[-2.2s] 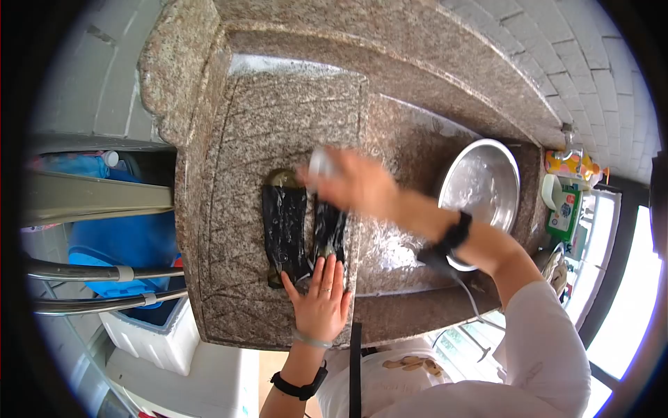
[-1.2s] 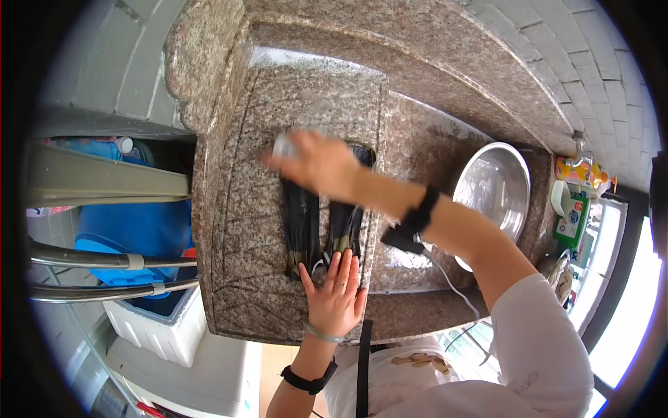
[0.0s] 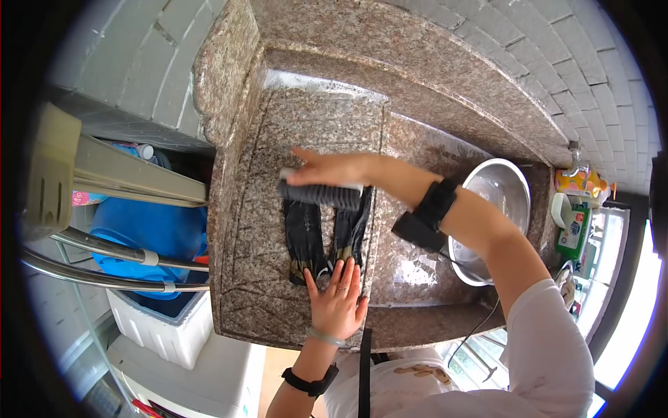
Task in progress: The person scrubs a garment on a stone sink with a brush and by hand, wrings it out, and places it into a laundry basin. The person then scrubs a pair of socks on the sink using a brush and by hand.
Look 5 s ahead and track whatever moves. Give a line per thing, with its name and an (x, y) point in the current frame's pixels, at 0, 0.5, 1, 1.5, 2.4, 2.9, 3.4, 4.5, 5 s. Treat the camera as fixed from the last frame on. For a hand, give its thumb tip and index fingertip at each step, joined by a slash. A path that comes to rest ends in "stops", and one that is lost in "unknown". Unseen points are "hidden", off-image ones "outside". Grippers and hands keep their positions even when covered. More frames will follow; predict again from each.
white scrub brush: (322, 191) (368, 188) (405, 188) (395, 263) (463, 221) (366, 157) (340, 246) (404, 254) (404, 254)
pair of black socks with olive toes: (326, 225) (340, 220) (349, 164) (362, 194) (360, 210) (357, 215) (361, 201) (369, 192) (365, 191)
left hand: (366, 297)/(356, 269) (357, 284)/(356, 269) (329, 256)/(297, 226) (347, 260)/(340, 240) (368, 279)/(368, 263) (377, 289)/(370, 262) (377, 293)/(370, 264) (375, 238)/(349, 204) (373, 234)/(347, 202)
right hand: (288, 169)/(299, 145) (343, 186)/(349, 164) (394, 213)/(384, 156) (392, 275)/(393, 238) (474, 205)/(457, 191) (349, 181)/(333, 167) (329, 206)/(307, 195) (483, 230)/(472, 226) (424, 217)/(398, 224)

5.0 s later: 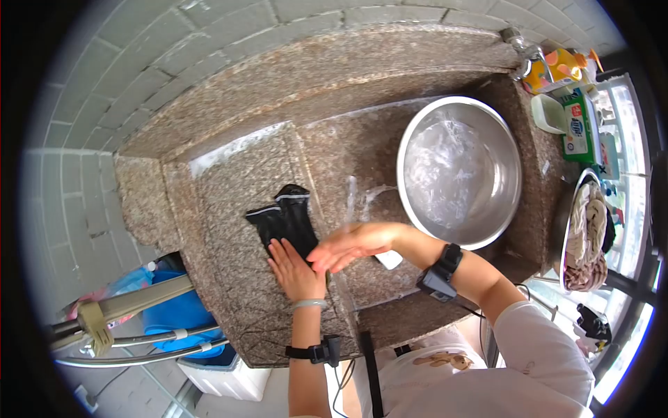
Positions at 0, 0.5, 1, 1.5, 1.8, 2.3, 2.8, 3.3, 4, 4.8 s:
pair of black socks with olive toes: (287, 228) (288, 279) (292, 284) (285, 272) (294, 275) (289, 274) (292, 273) (291, 269) (290, 265) (278, 251)
left hand: (320, 255)/(282, 240) (299, 270)/(266, 254) (308, 267)/(271, 248) (307, 269)/(274, 248) (306, 266)/(276, 248) (310, 268)/(275, 246) (304, 263)/(272, 244) stops
right hand: (328, 237)/(314, 249) (297, 290)/(299, 283) (285, 289)/(297, 285) (280, 267)/(291, 272) (282, 269)/(286, 267) (281, 279)/(289, 278) (281, 274)/(291, 276) (275, 256)/(278, 256) (268, 238)/(271, 237) (257, 222)/(267, 224)

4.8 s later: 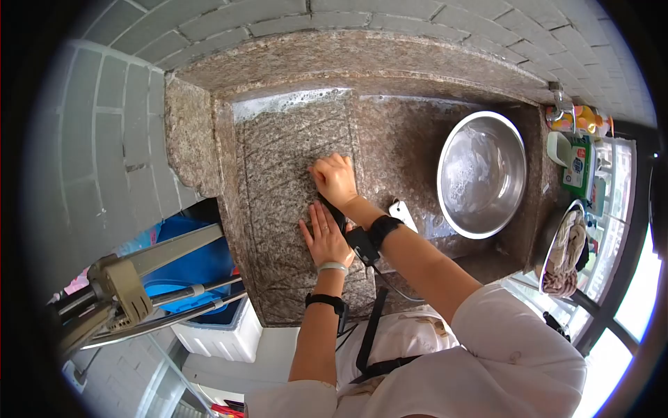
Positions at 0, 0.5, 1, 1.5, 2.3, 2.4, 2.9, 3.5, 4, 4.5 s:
right hand: (313, 178)/(324, 182) (312, 188)/(319, 188) (311, 185)/(316, 186) (303, 177)/(308, 168) (480, 186)/(471, 182) (466, 188)/(457, 188) (366, 209)/(349, 218) (459, 180)/(449, 186) (314, 185)/(313, 172) (302, 180)/(307, 181)

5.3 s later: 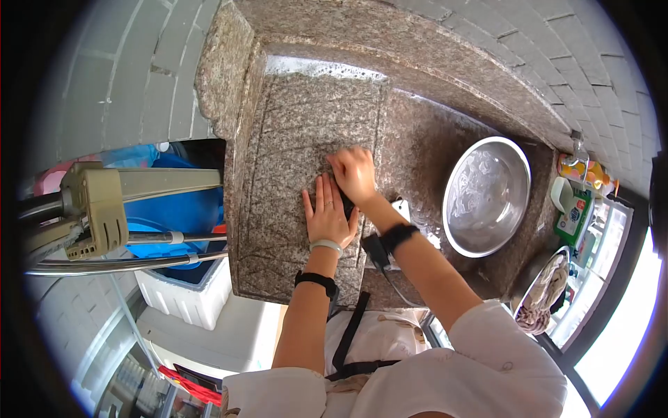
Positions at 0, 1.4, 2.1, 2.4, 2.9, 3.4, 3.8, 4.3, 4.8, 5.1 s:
pair of black socks with olive toes: (343, 198) (356, 198) (355, 180) (354, 169) (352, 178) (351, 191) (345, 216) (343, 204) (345, 190) (357, 224)
left hand: (355, 210)/(331, 179) (335, 189)/(351, 177) (356, 214)/(338, 187) (361, 202)/(341, 174) (359, 207)/(332, 183) (351, 212)/(336, 189) (357, 217)/(327, 187) (352, 212)/(329, 186) (354, 214)/(329, 185) (356, 215)/(335, 184)
right hand: (330, 166)/(340, 171) (379, 203)/(384, 210) (461, 195)/(452, 198) (393, 202)/(370, 206) (468, 201)/(459, 200) (341, 168)/(344, 150) (332, 197)/(341, 196) (333, 179)/(340, 184) (331, 146)/(335, 149) (343, 208)/(355, 213)

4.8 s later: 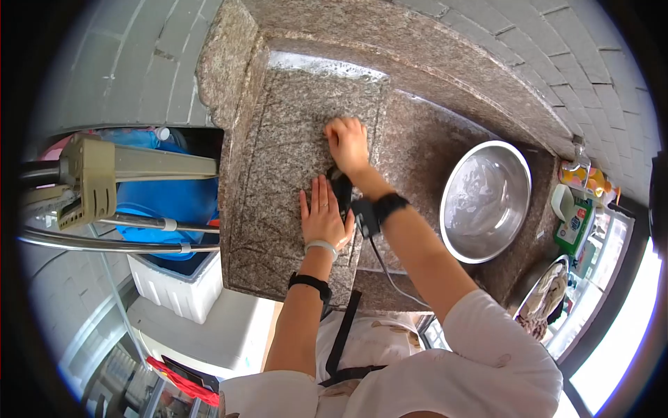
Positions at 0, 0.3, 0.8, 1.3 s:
pair of black socks with olive toes: (340, 186) (351, 221) (347, 212) (344, 204)
right hand: (328, 141)/(332, 144) (338, 204)/(350, 210) (336, 190)/(341, 198) (329, 174)/(336, 179)

